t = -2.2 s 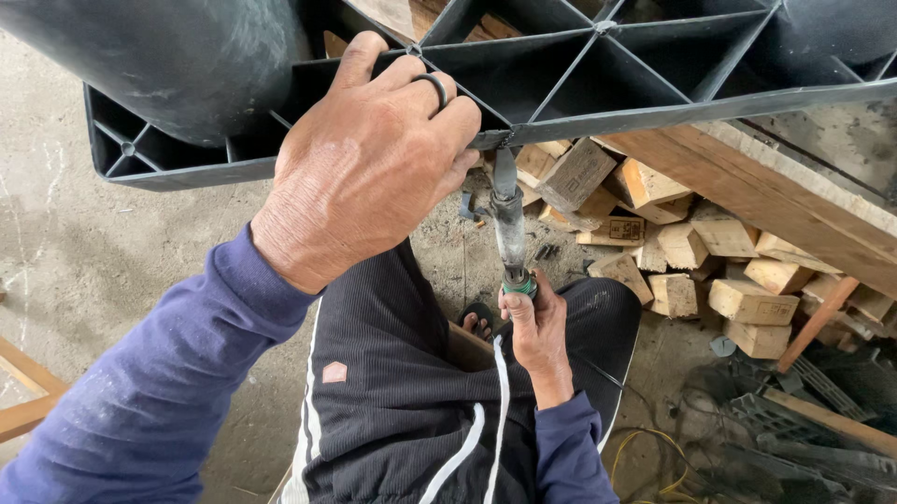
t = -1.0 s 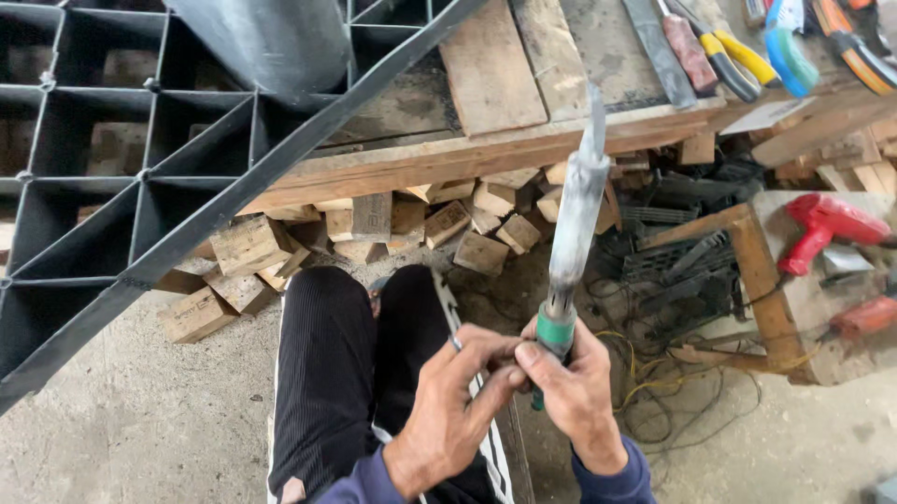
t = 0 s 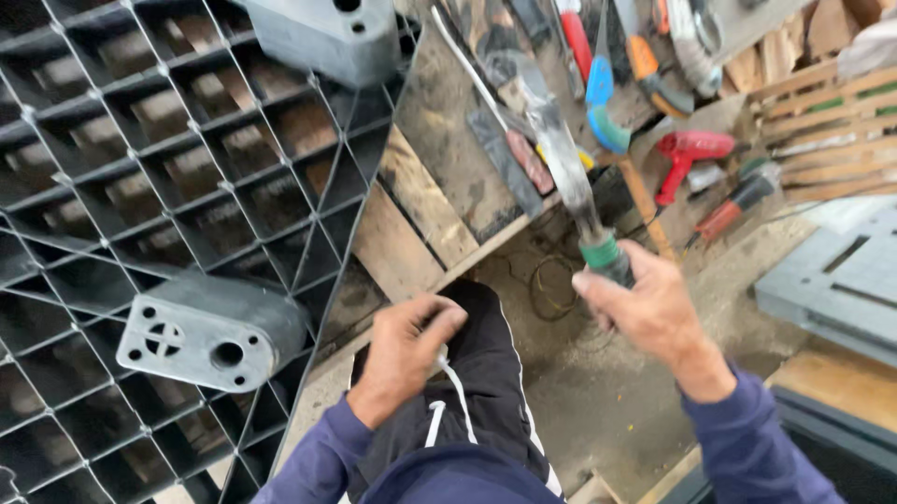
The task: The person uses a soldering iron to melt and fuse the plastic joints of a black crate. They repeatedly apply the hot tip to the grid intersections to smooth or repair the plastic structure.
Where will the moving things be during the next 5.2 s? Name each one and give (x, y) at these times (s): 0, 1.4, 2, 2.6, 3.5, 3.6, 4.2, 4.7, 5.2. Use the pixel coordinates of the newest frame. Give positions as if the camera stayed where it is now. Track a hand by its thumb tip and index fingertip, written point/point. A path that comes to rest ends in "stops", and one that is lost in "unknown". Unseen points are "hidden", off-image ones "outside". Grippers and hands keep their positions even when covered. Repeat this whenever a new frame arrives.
soldering iron with green handle: (579, 203) (579, 111) (588, 103) (581, 62) (388, 196) (401, 189) (382, 252) (369, 308) (371, 314)
small wet gray rag: hidden outside outside outside (316, 233) (320, 235) (317, 306) (247, 364) (250, 372)
left hand: (457, 313)/(457, 311) outside outside outside (325, 237)/(316, 225) (327, 240)/(319, 225) (327, 307)/(306, 295) (265, 372)/(251, 366) (272, 377)/(258, 369)
right hand: (582, 280)/(590, 278) (556, 156)/(559, 160) (566, 148)/(570, 148) (543, 118)/(544, 121) (389, 258)/(391, 260) (397, 259)/(393, 258) (373, 307)/(370, 300) (372, 353)/(375, 349) (379, 361)/(379, 355)

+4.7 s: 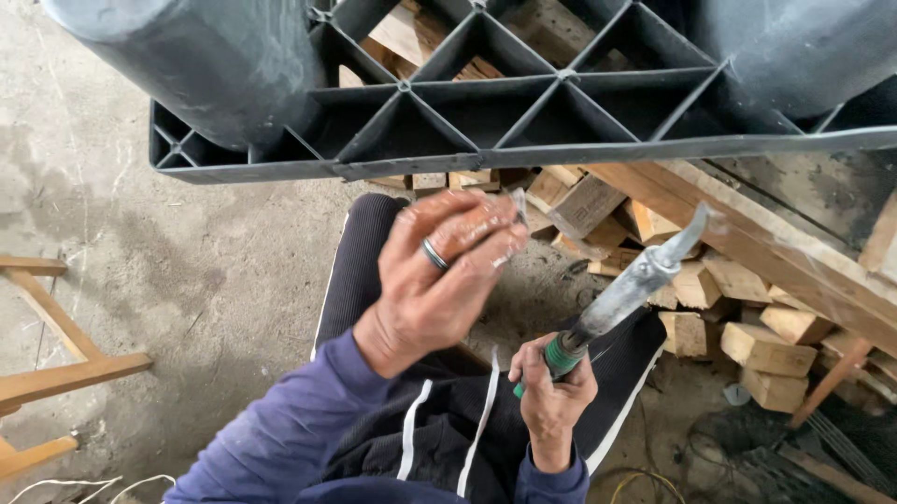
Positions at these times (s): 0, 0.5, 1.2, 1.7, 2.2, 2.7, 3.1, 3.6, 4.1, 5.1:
soldering iron with green handle: (603, 315) (590, 318) (600, 360) (609, 359) (629, 374) (638, 336) (539, 319) (522, 297) (503, 284) (500, 279)
black plastic grid pallet: (491, 84) (491, 84) (491, 84) (491, 84) (491, 84) (491, 84) (491, 84) (483, 104) (476, 107) (471, 110)
small wet gray rag: (513, 210) (485, 210) (538, 182) (651, 197) hidden hidden hidden hidden hidden hidden
left hand: (503, 244)/(519, 223) (484, 247)/(498, 224) (510, 204)/(534, 176) (656, 190)/(657, 168) unknown
right hand: (533, 344)/(538, 345) (521, 355)/(528, 351) (533, 405)/(542, 399) (539, 397)/(543, 394) (549, 398)/(554, 396) (575, 393)/(584, 363) (500, 373)/(506, 349) (473, 359)/(522, 334) (495, 347)/(503, 314) (480, 337)/(495, 305)

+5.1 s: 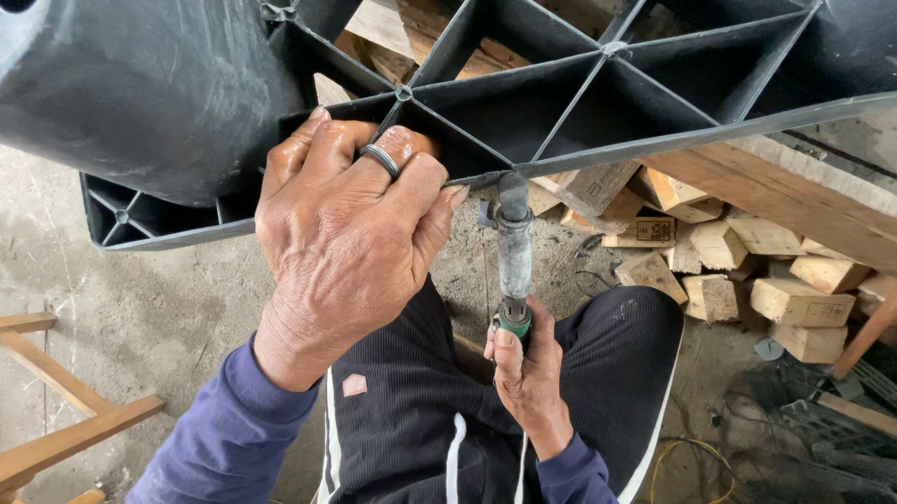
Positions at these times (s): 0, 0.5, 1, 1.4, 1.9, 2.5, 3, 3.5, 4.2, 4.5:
soldering iron with green handle: (514, 273) (520, 276) (514, 276) (517, 274) (521, 273) (522, 277) (542, 268) (559, 249) (543, 264) (523, 262)
black plastic grid pallet: (469, 95) (465, 96) (458, 97) (462, 92) (463, 85) (461, 86) (454, 80) (387, 68) (462, 64) (475, 76)
left hand: (471, 192)/(425, 192) (471, 190)/(427, 189) (468, 181)/(432, 160) (466, 184)/(434, 174) (464, 188)/(436, 171) (464, 187)/(438, 159) (451, 185)/(429, 162) (452, 175)/(450, 154) (458, 182)/(435, 160) (458, 191)/(435, 168)
right hand: (501, 336)/(512, 300) (506, 340)/(509, 301) (502, 338)/(503, 303) (504, 338)/(505, 301) (505, 336)/(504, 305) (508, 335)/(509, 306) (521, 323)/(528, 295) (534, 312)/(544, 282) (518, 315)/(526, 287) (508, 319)/(513, 291)

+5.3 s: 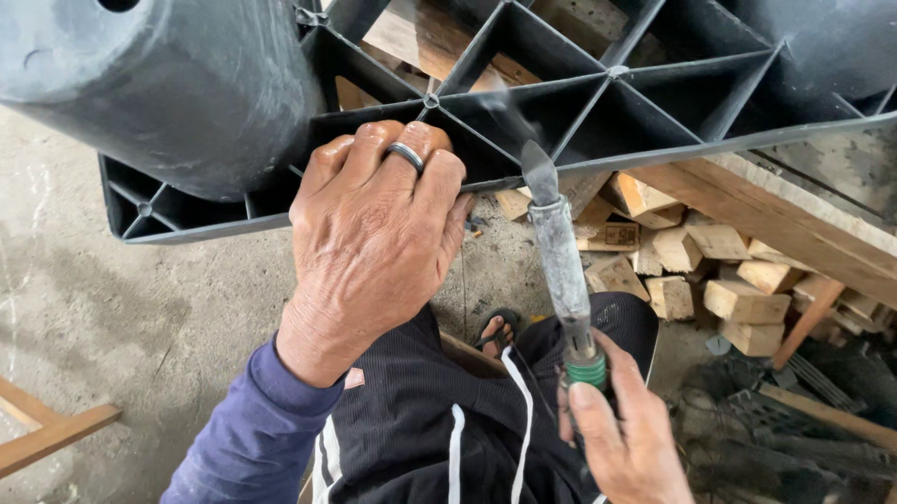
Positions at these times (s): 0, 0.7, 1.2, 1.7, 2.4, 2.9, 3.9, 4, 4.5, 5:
soldering iron with green handle: (570, 297) (525, 251) (517, 251) (532, 284) (519, 291) (524, 278) (521, 284) (515, 286) (498, 284) (518, 276)
black plastic grid pallet: (476, 91) (486, 98) (472, 97) (459, 113) (418, 123) (421, 115) stops
left hand: (470, 195)/(444, 169) (407, 246)/(359, 225) (157, 209)/(66, 164) (192, 234)/(139, 169) (353, 307)/(308, 264) (421, 235)/(411, 203) (421, 232)/(416, 207) (422, 233)/(416, 206) (415, 236)/(419, 199) (448, 226)/(434, 198)
right hand: (579, 388)/(584, 338) (499, 294)/(500, 274) (496, 293)/(502, 279) (511, 341)/(507, 317) (508, 342)/(493, 319) (501, 331)/(496, 311) (506, 331)/(493, 314) (499, 331)/(485, 317) (484, 331)/(474, 319) (497, 321)/(487, 309)

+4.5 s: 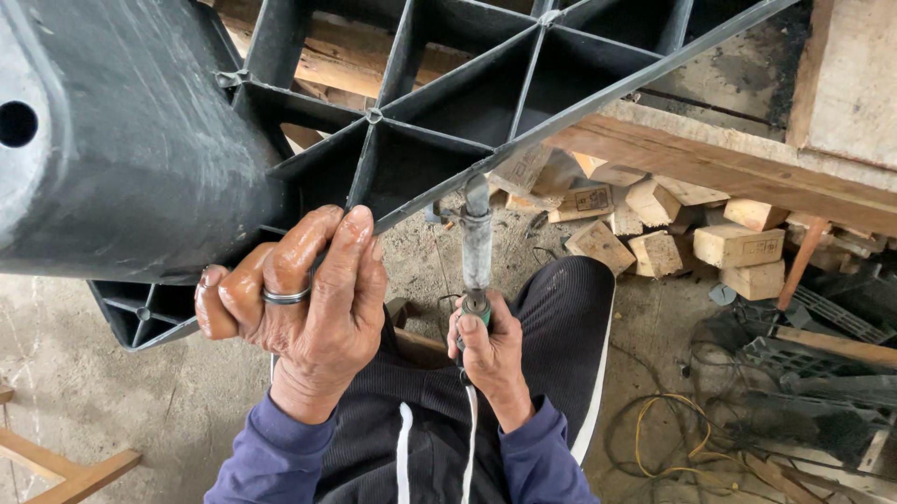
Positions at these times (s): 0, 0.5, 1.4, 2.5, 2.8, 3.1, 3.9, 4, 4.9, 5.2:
soldering iron with green handle: (475, 269) (493, 257) (565, 260) (584, 260) (579, 265) (529, 263) (476, 368) (466, 393) (442, 396) (437, 404)
black plastic grid pallet: (348, 119) (347, 119) (334, 95) (364, 98) (364, 98) (364, 98) (351, 95) (350, 101) (345, 106) (330, 107)
left hand: (366, 246)/(360, 208) (392, 232)/(370, 206) (548, 144)/(507, 122) (475, 167)/(545, 107) (448, 215)/(476, 153) (457, 307)/(438, 296) (424, 214)/(402, 206) (432, 201)/(423, 186) (435, 209)/(437, 188) (432, 215)/(440, 194)
right hand: (468, 320)/(459, 308) (479, 307)/(469, 296) (540, 315)/(515, 296) (556, 316)/(529, 300) (553, 316)/(527, 298) (512, 317)/(496, 296) (486, 451)/(463, 409) (483, 473)/(457, 426) (476, 470)/(429, 438) (467, 480)/(420, 458)

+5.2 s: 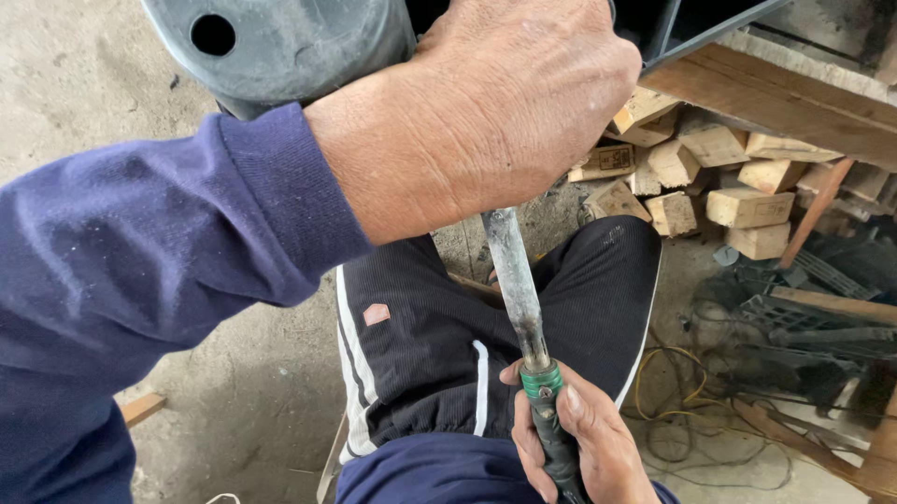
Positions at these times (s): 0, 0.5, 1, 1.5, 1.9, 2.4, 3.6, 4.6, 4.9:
black plastic grid pallet: (406, 35) (359, 24) (352, 18) (341, 9) outside (327, 1) (324, 3) (314, 16) (312, 17)
left hand: (545, 118)/(557, 94) (538, 116)/(532, 105) (550, 114)/(541, 110) (551, 101)/(545, 98) (535, 92)/(531, 91) (562, 84)/(555, 81) (572, 87)/(574, 74) (580, 94)/(579, 78) (582, 95)/(582, 79)

